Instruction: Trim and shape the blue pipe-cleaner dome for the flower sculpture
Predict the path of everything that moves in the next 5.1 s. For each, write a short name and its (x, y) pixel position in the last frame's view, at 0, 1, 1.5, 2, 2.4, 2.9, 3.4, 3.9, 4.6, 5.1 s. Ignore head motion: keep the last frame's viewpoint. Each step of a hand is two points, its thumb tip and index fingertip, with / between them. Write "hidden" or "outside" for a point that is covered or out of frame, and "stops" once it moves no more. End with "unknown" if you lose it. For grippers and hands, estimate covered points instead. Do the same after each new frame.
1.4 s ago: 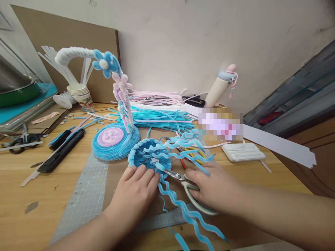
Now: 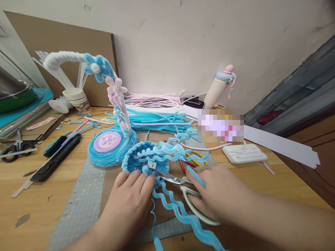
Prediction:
cream-handled scissors: (181, 182) (177, 181) (176, 180) (176, 180) (176, 176) (175, 177) (177, 176) (176, 177) (177, 174) (178, 173)
left hand: (145, 190)/(154, 181) (147, 187)/(148, 192) (147, 182)/(148, 187) (141, 183)/(148, 187) (147, 184)/(150, 189) (149, 183)/(150, 190) (145, 184)/(149, 188) stops

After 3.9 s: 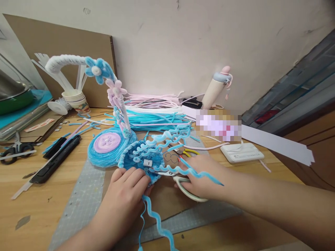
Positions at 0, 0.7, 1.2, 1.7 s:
right hand: (178, 179)/(181, 175) (182, 174)/(184, 174) (181, 174)/(185, 173) (183, 174)/(189, 175)

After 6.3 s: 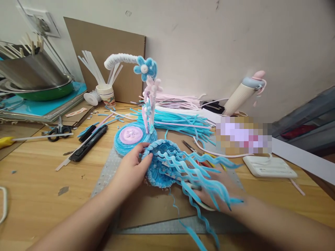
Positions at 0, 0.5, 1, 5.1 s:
cream-handled scissors: hidden hidden (201, 180) (186, 179)

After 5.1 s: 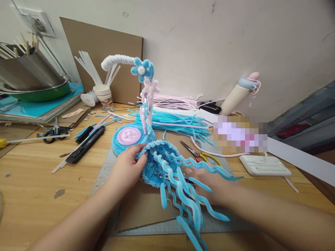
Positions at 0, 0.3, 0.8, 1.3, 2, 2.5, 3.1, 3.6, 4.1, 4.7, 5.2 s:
blue pipe-cleaner dome with wavy strands: (160, 163) (159, 163) (157, 157) (161, 158) (166, 164) (167, 165) (166, 166) (163, 159) stops
cream-handled scissors: (184, 179) (184, 179) (209, 176) (247, 225) (199, 182) (196, 181) (197, 182) (194, 174) (193, 173) (187, 168) (186, 170)
left hand: (148, 152)/(149, 147) (147, 151)/(148, 147) (146, 149)/(142, 137) (147, 151)/(143, 146) (156, 158)/(150, 151) (157, 159)/(150, 152) (165, 171)/(166, 166) (167, 168)/(159, 151) (165, 170)/(156, 150) stops
right hand: (185, 185)/(182, 181) (188, 179)/(186, 179) (222, 176)/(218, 177) (244, 218)/(262, 225) (205, 188)/(206, 187) (206, 188)/(205, 185) (205, 188)/(202, 185) (198, 183)/(206, 185) (195, 178)/(196, 179) (194, 175)/(196, 175) (192, 175)/(196, 174)

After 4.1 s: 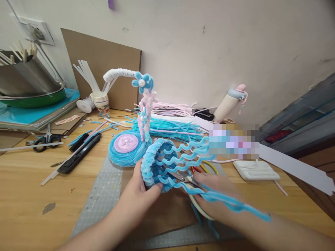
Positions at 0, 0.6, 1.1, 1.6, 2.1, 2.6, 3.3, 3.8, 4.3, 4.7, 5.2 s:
blue pipe-cleaner dome with wavy strands: (160, 165) (158, 165) (160, 166) (159, 166) (159, 166) (158, 165) (157, 162) (157, 160) (154, 160) stops
cream-handled scissors: (191, 181) (185, 175) (184, 177) (184, 178) (184, 177) (184, 174) (211, 181) (189, 189) (184, 188) (178, 188) (173, 186)
left hand: (165, 179)/(154, 159) (162, 178)/(154, 159) (163, 180)/(155, 160) (162, 180)/(155, 158) (161, 180)/(156, 159) (159, 177)/(156, 158) (155, 173)/(157, 162) (163, 179)/(153, 152) (154, 172)/(147, 150) (152, 163)/(145, 147) (153, 162)/(145, 147)
right hand: (193, 186)/(194, 187) (192, 182)/(194, 182) (190, 182)/(194, 181) (192, 182)/(193, 180) (191, 182)/(192, 177) (192, 178)/(191, 176) (212, 196)/(222, 195) (192, 197)/(195, 194) (186, 193)/(191, 193) (179, 189)/(186, 191) (175, 187)/(178, 184)

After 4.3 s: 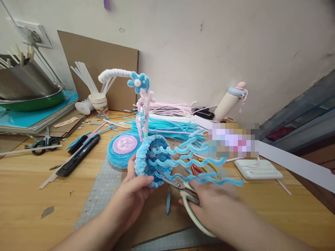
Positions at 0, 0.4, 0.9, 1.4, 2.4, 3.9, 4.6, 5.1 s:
cream-handled scissors: (184, 189) (178, 190) (173, 188) (173, 185) (174, 182) (174, 180) (183, 185) (184, 183)
left hand: (153, 174)/(146, 152) (150, 165)/(143, 148) (151, 164)/(144, 148) (149, 163)/(144, 149) (151, 163)/(144, 150) (150, 161)/(144, 149) (149, 164)/(147, 151) (149, 161)/(149, 150)
right hand: (186, 194)/(191, 195) (179, 190)/(187, 192) (175, 189)/(178, 185) (174, 186)/(179, 184) (177, 184)/(178, 180) (178, 183)/(184, 185) (185, 186)/(186, 187) (185, 187)/(191, 191)

